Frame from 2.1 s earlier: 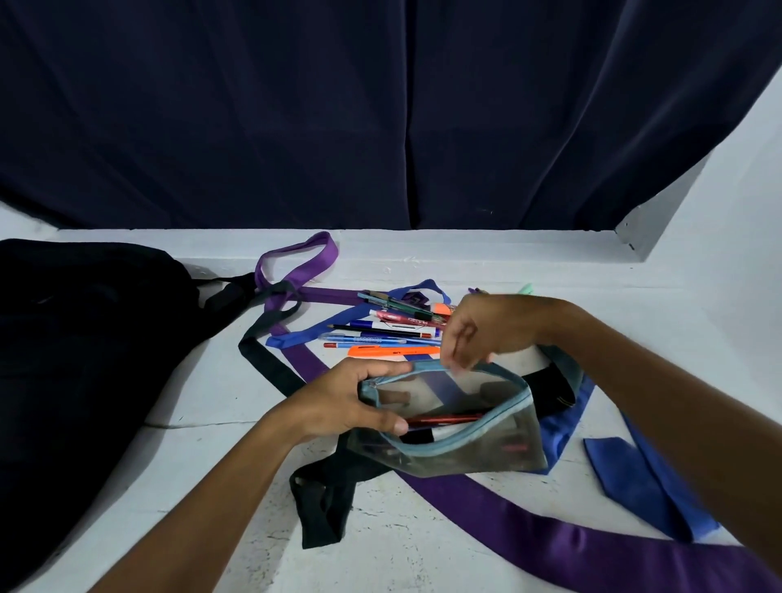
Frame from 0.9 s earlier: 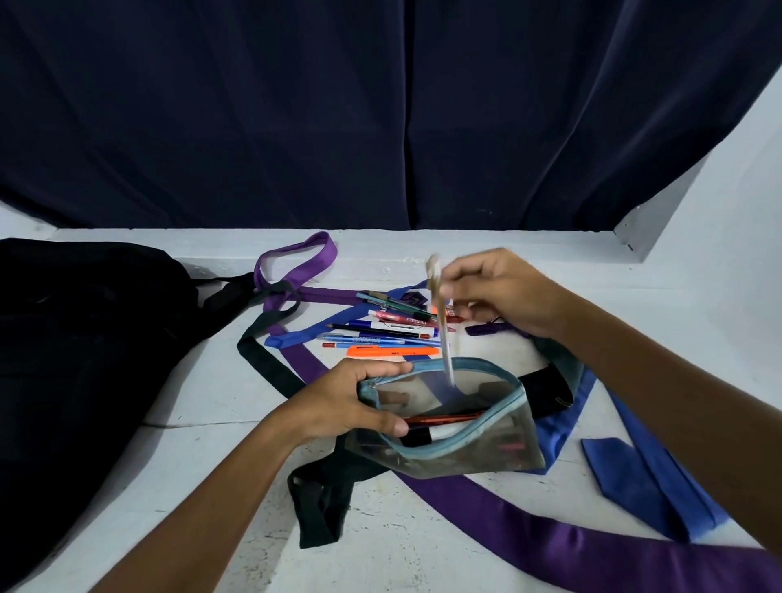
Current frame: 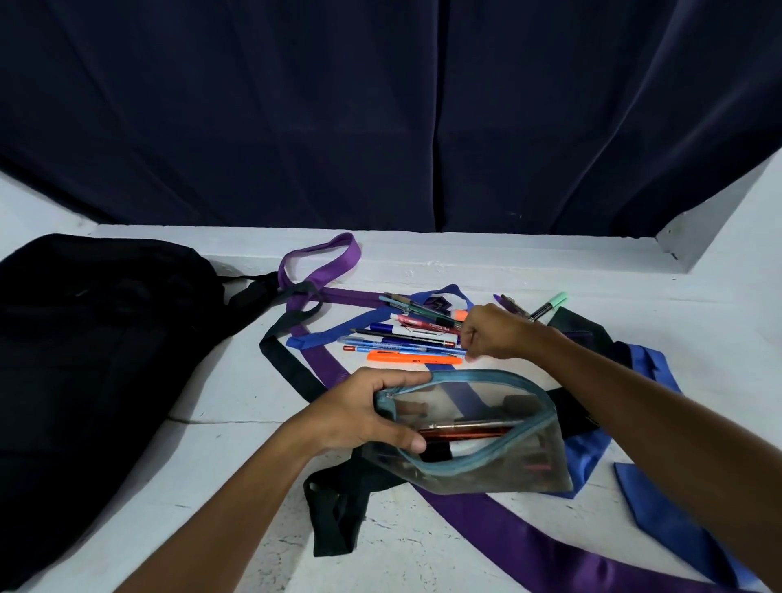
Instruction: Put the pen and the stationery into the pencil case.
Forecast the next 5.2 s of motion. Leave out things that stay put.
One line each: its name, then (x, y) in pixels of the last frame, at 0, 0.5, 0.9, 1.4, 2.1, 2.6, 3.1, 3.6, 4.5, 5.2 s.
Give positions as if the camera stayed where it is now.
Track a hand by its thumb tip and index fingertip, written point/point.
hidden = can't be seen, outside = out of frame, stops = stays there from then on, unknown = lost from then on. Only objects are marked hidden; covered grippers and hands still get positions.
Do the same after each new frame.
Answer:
blue pen with dark blue cap: (423, 350) (484, 363) (445, 405) stops
slim orange pen: (413, 358) (413, 358) (413, 358) (410, 360) (471, 384) (434, 421) stops
blue pencil with red end: (392, 351) (392, 351) (392, 351) (392, 351) (392, 351) (392, 351) (411, 343) (482, 362) (458, 404) (458, 404)
light blue pen: (376, 344) (376, 344) (376, 344) (376, 344) (376, 344) (376, 344) (376, 344) (376, 344) (376, 344) (427, 327)
right hand: (469, 356)/(468, 352) (541, 348)/(533, 346) (486, 372)/(480, 373) (452, 369)/(457, 361) (522, 362)/(526, 363) (449, 342)/(442, 347) (464, 344)/(465, 347) (553, 369)/(560, 358) (434, 334)/(430, 339) (453, 301)/(454, 305)

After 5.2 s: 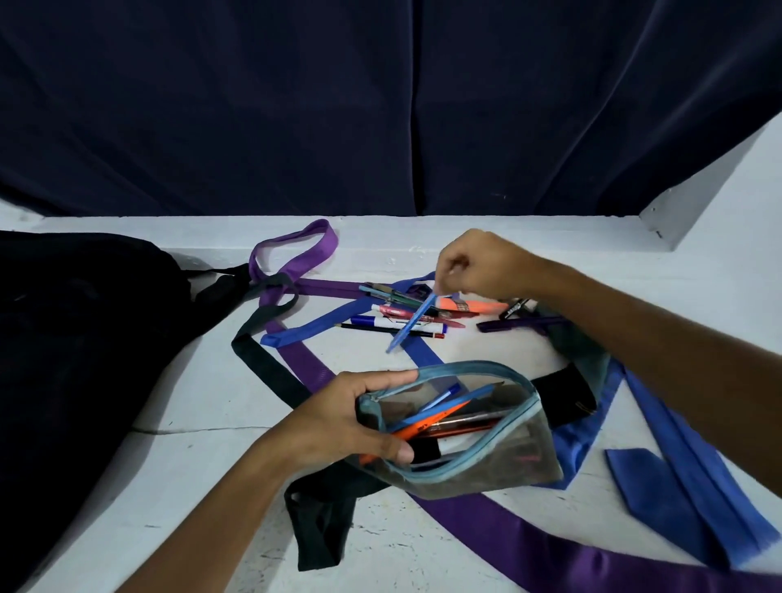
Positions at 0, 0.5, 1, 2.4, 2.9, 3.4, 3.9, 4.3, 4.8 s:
light blue pen: (413, 320) (437, 399) (450, 431) stops
black pencil with red end: (391, 330) (391, 330) (388, 330) (460, 412) (457, 419) stops
white marker with blue cap: (398, 324) (398, 324) (398, 324) (398, 324) (397, 323) (464, 315) (441, 414) stops
black marker with green cap: (513, 308) (513, 308) (513, 308) (513, 308) (513, 308) (513, 308) (513, 308) (520, 308) (490, 284)
right hand: (440, 290)/(441, 295) (468, 374)/(468, 373) (431, 336)/(431, 337) (450, 397)/(451, 398) (431, 335)/(433, 323) (510, 278)/(507, 285) (449, 375)/(446, 383) (534, 309)/(505, 303) (484, 271)/(480, 265)

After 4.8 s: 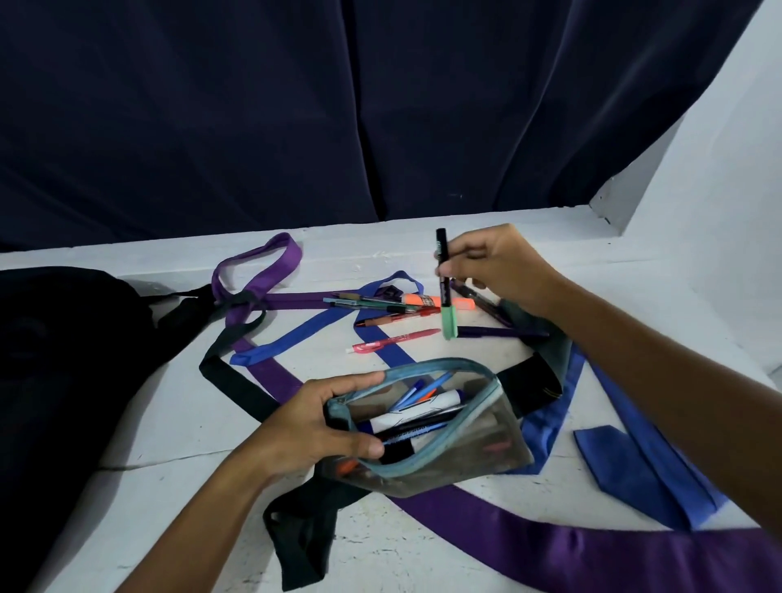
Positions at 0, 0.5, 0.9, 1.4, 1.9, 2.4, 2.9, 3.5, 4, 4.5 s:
black marker with green cap: (445, 284) (415, 432) (415, 432) (415, 432) (415, 432) (415, 432) (415, 432) (415, 432) (415, 432) hidden
dark purple pen: (501, 333) (479, 333) (470, 333) (405, 318) hidden hidden hidden hidden hidden hidden
pink pen: (395, 340) (395, 340) (395, 340) (395, 340) (395, 340) (394, 307) (396, 423) (460, 404) stops
orange highlighter: (437, 302) (437, 302) (437, 302) (437, 302) (437, 302) (437, 302) (437, 302) (433, 301) (426, 369) (415, 431)
right hand: (440, 271)/(437, 266) (418, 338)/(406, 341) (466, 347)/(468, 329) (406, 284)/(400, 286) (413, 310)/(395, 317) (414, 320)/(411, 322) (438, 406)/(444, 409) (440, 304)/(437, 306) (437, 381)/(433, 361) (408, 312)/(400, 320)

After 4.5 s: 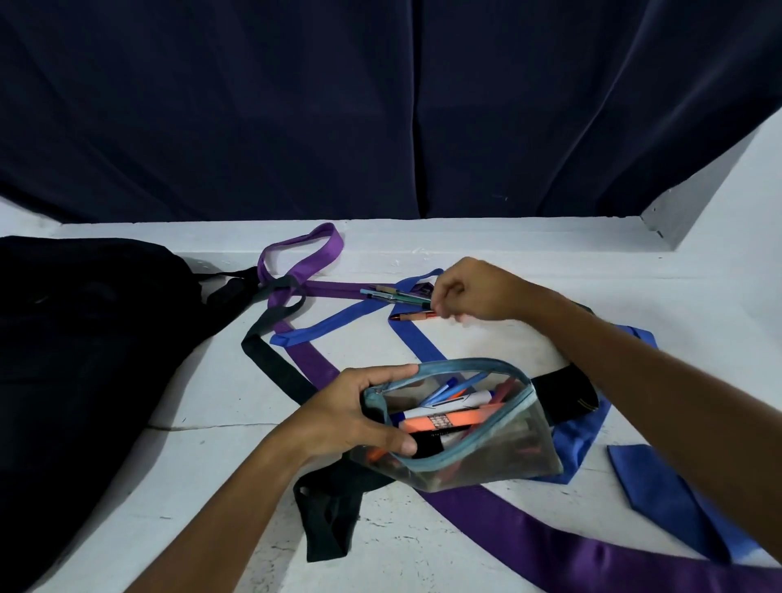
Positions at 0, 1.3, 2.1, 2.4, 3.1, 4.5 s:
clear pen with black cap: hidden (465, 356) (442, 407) (442, 407) (442, 407) hidden
red pen with brown grip: (422, 315) (422, 315) (434, 333) (444, 324) (439, 399) (440, 392)
clear pen with purple ends: (504, 296) (504, 296) (504, 296) (504, 296) (504, 296) (495, 279)
right hand: (445, 309)/(436, 316) (496, 346)/(486, 353) (453, 348)/(459, 342) (472, 338)/(472, 336) (470, 389)/(475, 384) (496, 279)/(498, 290)

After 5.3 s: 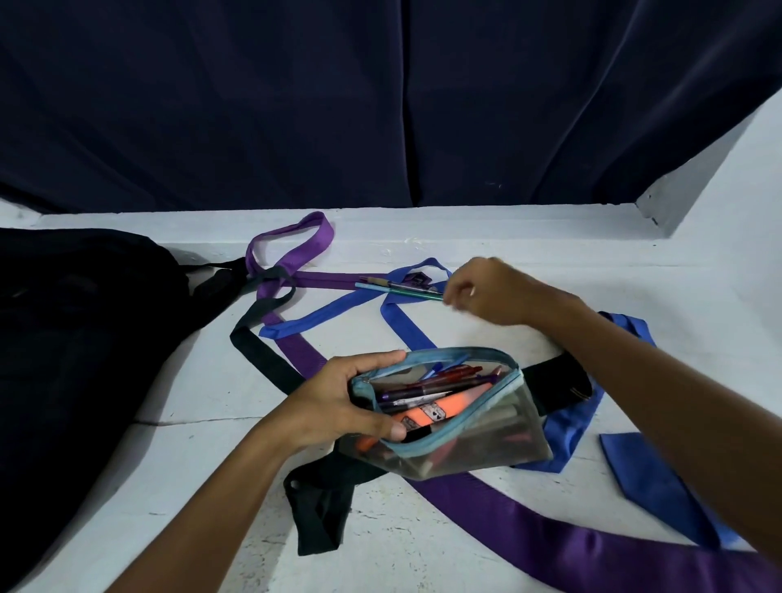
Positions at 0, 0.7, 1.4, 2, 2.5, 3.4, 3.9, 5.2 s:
slim grey pen: hidden (472, 266) (438, 387) (438, 387) (438, 387) hidden hidden hidden
clear pen with tan grip: (403, 286) (403, 286) (403, 286) (405, 287) (414, 291) (425, 398) stops
green pencil with light blue end: (404, 292) (404, 292) (404, 292) (404, 292) (404, 292) (404, 292) (416, 281) (346, 571)
left hand: (400, 442)/(406, 362) (399, 438)/(406, 361) (404, 439)/(414, 365) (400, 442)/(412, 366) (402, 442)/(410, 360) (402, 444)/(411, 363) (401, 443)/(408, 364) (406, 474)/(403, 370)
right hand: (457, 295)/(445, 304) (483, 266)/(475, 253) (421, 346)/(408, 350) (424, 299)/(426, 294) (438, 322)/(428, 316) (424, 283)/(416, 290) (430, 289)/(427, 288) (482, 377)/(484, 389)

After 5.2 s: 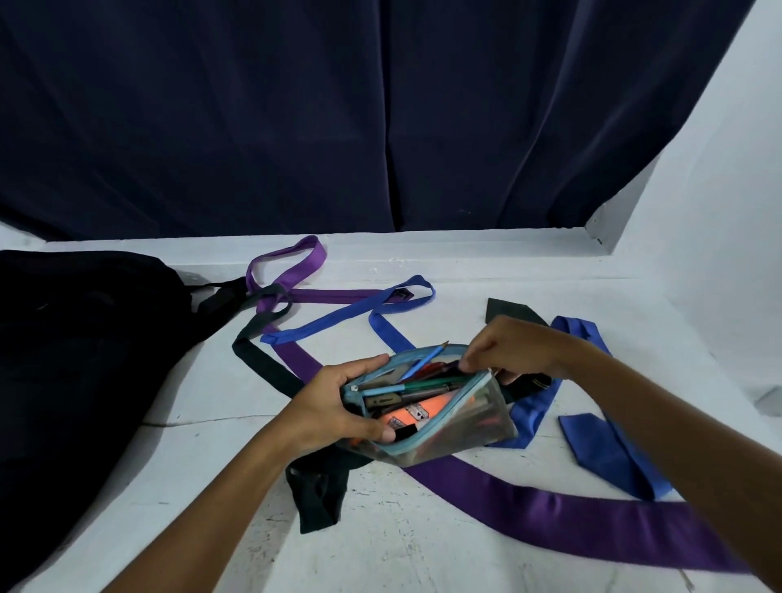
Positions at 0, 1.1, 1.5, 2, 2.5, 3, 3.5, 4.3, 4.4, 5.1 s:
translucent pencil case with blue zipper: (428, 410) outside outside outside outside outside outside outside outside outside
left hand: (394, 443)/(390, 363) (230, 557)/(303, 519) outside outside outside outside outside outside outside (162, 550)/(164, 558)
right hand: (457, 367)/(459, 378) (412, 528)/(420, 541) (407, 570)/(386, 591) outside outside/(455, 583) outside outside outside outside (151, 518)/(173, 592)

